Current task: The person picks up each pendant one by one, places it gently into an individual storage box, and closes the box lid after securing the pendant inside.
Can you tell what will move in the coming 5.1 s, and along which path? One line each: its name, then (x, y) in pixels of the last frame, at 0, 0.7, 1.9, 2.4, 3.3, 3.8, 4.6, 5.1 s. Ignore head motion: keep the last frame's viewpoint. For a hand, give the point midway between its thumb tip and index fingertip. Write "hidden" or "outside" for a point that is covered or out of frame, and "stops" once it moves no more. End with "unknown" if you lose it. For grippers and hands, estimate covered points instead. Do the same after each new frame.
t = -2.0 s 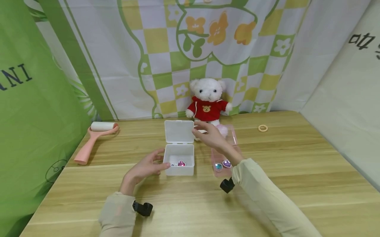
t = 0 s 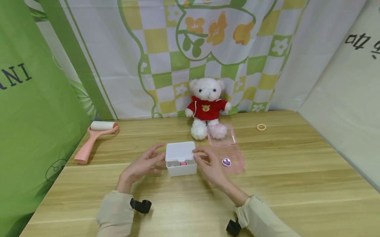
left hand: (168, 151) (173, 157) (189, 144) (222, 152) (219, 156) (220, 156) (219, 157) (219, 154)
right hand: (196, 154) (196, 157) (211, 146) (231, 136) (237, 130) (236, 126) (245, 144) (241, 155)

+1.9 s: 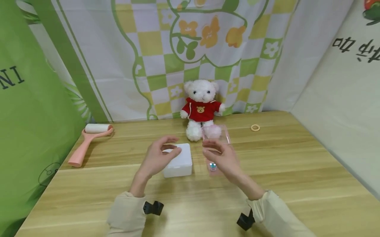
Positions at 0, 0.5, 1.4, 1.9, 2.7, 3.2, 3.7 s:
left hand: (183, 145) (216, 153) (214, 156) stops
right hand: (206, 147) (225, 137) (231, 131) (230, 126) (239, 144) (235, 155) (235, 156)

